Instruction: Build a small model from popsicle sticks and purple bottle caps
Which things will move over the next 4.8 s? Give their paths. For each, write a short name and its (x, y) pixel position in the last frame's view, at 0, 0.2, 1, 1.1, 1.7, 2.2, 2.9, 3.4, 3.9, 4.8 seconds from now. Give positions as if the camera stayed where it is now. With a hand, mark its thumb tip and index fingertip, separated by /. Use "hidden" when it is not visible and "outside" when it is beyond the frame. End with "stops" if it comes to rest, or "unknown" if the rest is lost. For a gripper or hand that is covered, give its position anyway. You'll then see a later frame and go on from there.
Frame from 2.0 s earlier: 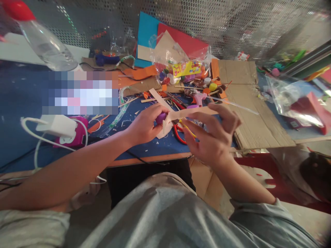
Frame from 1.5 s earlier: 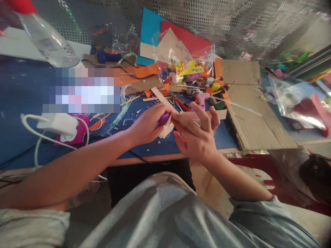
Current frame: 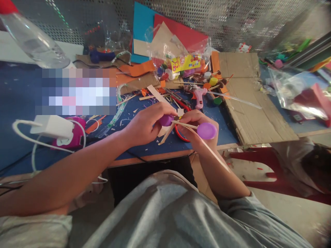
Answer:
stick and paper model with purple bottle caps: (182, 125) (182, 124) (171, 117) (171, 117) (163, 116) (161, 114) (164, 112) (163, 110) (165, 110) (166, 111)
scissors with red and yellow handles: (182, 130) (182, 130) (182, 130) (182, 130) (182, 130) (185, 120) (201, 125) (197, 129) (201, 127) (204, 124)
beige paper strip: (211, 152) (206, 151) (191, 96) (190, 97) (172, 86) (162, 77) (171, 94) (157, 112) (161, 122) (160, 120)
left hand: (167, 121)/(176, 117) (168, 120)/(174, 116) (173, 127)/(168, 118) (171, 128)/(168, 119) (175, 113)/(165, 116) (168, 106)/(162, 112) (173, 113)/(162, 115) (174, 112)/(163, 114) (175, 118)/(166, 111) (176, 119)/(167, 114)
right hand: (176, 125)/(179, 125) (174, 126)/(179, 125) (165, 119)/(171, 118) (166, 117)/(172, 117) (185, 113)/(186, 112) (189, 126)/(186, 113) (200, 134)/(198, 112) (198, 137)/(193, 118) (202, 135)/(197, 116) (209, 134)/(204, 116)

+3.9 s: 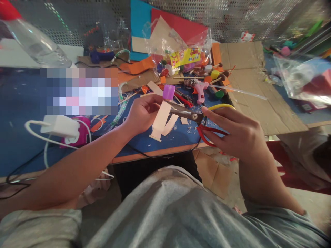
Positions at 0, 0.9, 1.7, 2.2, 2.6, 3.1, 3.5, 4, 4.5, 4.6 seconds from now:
stick and paper model with purple bottle caps: (166, 105) (167, 106) (168, 109) (158, 101) (159, 104) (158, 102) (160, 103) (162, 103) (169, 93) (170, 89)
scissors with red and yellow handles: (202, 119) (205, 117) (200, 115) (189, 109) (190, 121) stops
beige paper strip: (162, 116) (160, 114) (156, 122) (150, 113) (152, 113) (171, 83) (172, 80) stops
left hand: (176, 113)/(167, 106) (177, 113)/(168, 109) (176, 115)/(168, 108) (170, 104)/(159, 100) (171, 105)/(162, 102) (167, 96)/(162, 101) (167, 97)/(161, 101) (165, 99)/(157, 100) (172, 116)/(165, 95) (172, 111)/(163, 94)
right hand: (204, 128)/(198, 110) (211, 127)/(205, 109) (205, 122)/(199, 106) (193, 115)/(190, 105) (167, 103)/(156, 99) (178, 83)/(177, 77) (156, 109)/(165, 108) (158, 102)/(168, 102) (166, 88)/(173, 87) (166, 89)/(171, 84)

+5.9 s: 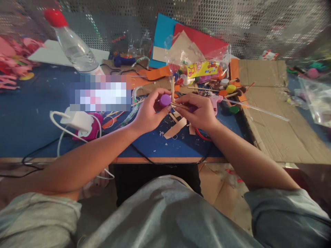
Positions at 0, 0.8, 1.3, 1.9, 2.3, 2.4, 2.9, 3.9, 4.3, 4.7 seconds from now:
stick and paper model with purple bottle caps: (172, 103) (172, 105) (173, 107) (174, 102) (175, 105) (175, 106) (170, 111) (173, 111) (173, 106) (171, 106)
left hand: (177, 109)/(170, 95) (178, 110)/(170, 103) (174, 111)/(172, 105) (178, 110)/(172, 100) (181, 114)/(175, 102) (177, 107)/(174, 101) (174, 104)/(170, 105) (176, 104)/(171, 104) (174, 94)/(170, 106) (175, 104)/(170, 102)
right hand: (173, 108)/(173, 104) (174, 111)/(172, 107) (172, 113)/(172, 109) (175, 109)/(173, 108) (175, 110)/(174, 112) (175, 111)/(174, 112) (172, 117)/(170, 118) (175, 117)/(175, 116) (177, 113)/(176, 113) (175, 109)/(173, 109)

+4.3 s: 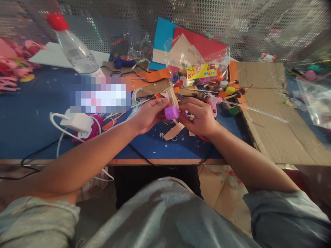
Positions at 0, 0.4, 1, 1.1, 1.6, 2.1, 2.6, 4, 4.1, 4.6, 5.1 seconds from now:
stick and paper model with purple bottle caps: (173, 108) (171, 107) (171, 104) (171, 104) (169, 103) (174, 93) (181, 98) (159, 73) (160, 72) (175, 87) (176, 113)
left hand: (173, 96)/(170, 107) (175, 106)/(170, 104) (170, 100)/(170, 100) (171, 100)/(170, 101) (170, 97)/(168, 101) (163, 86)/(163, 93) (173, 97)/(170, 96) (152, 80)/(161, 90) (153, 81)/(162, 91) (166, 94)/(171, 103) (168, 95)/(169, 101)
right hand: (176, 115)/(176, 115) (174, 111)/(173, 110) (178, 108)/(173, 108) (178, 108)/(173, 108) (178, 107)/(173, 102) (193, 98)/(181, 90) (178, 105)/(177, 108) (185, 97)/(190, 96) (186, 96)/(187, 97) (183, 99)/(179, 97) (173, 118)/(173, 113)

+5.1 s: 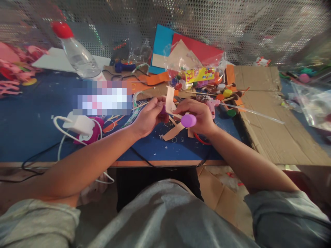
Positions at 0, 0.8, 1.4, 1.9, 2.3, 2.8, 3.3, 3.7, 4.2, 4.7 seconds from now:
stick and paper model with purple bottle caps: (176, 115) (170, 120) (170, 126) stops
left hand: (168, 98)/(168, 103) (175, 103)/(174, 110) (176, 127)/(174, 120) (176, 125)/(174, 117) (172, 122)/(173, 117) (173, 119)/(172, 117) (173, 118)/(172, 116) (171, 114)/(172, 111) stops

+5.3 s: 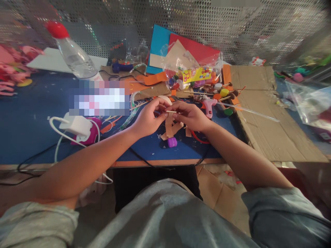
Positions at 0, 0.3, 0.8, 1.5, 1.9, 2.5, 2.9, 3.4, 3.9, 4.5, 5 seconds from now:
stick and paper model with purple bottle caps: (170, 125) (169, 125) (169, 125) (169, 126) (170, 124) (170, 116) (170, 113) (172, 110) (173, 107) stops
left hand: (168, 114)/(169, 108) (168, 113)/(169, 108) (169, 114)/(169, 109) (167, 115)/(169, 110) (164, 116)/(169, 108) (175, 131)/(170, 108) (163, 119)/(168, 108) (167, 117)/(169, 106) (165, 112)/(163, 106) (167, 111)/(167, 105) (171, 113)/(168, 104)
right hand: (171, 115)/(166, 112) (171, 115)/(169, 113) (171, 116)/(170, 113) (170, 117)/(168, 115) (173, 115)/(171, 112) (175, 106)/(176, 102) (178, 102)/(178, 99) (170, 114)/(172, 106) (171, 112)/(173, 104) (175, 109)/(177, 102) (174, 111)/(175, 104)

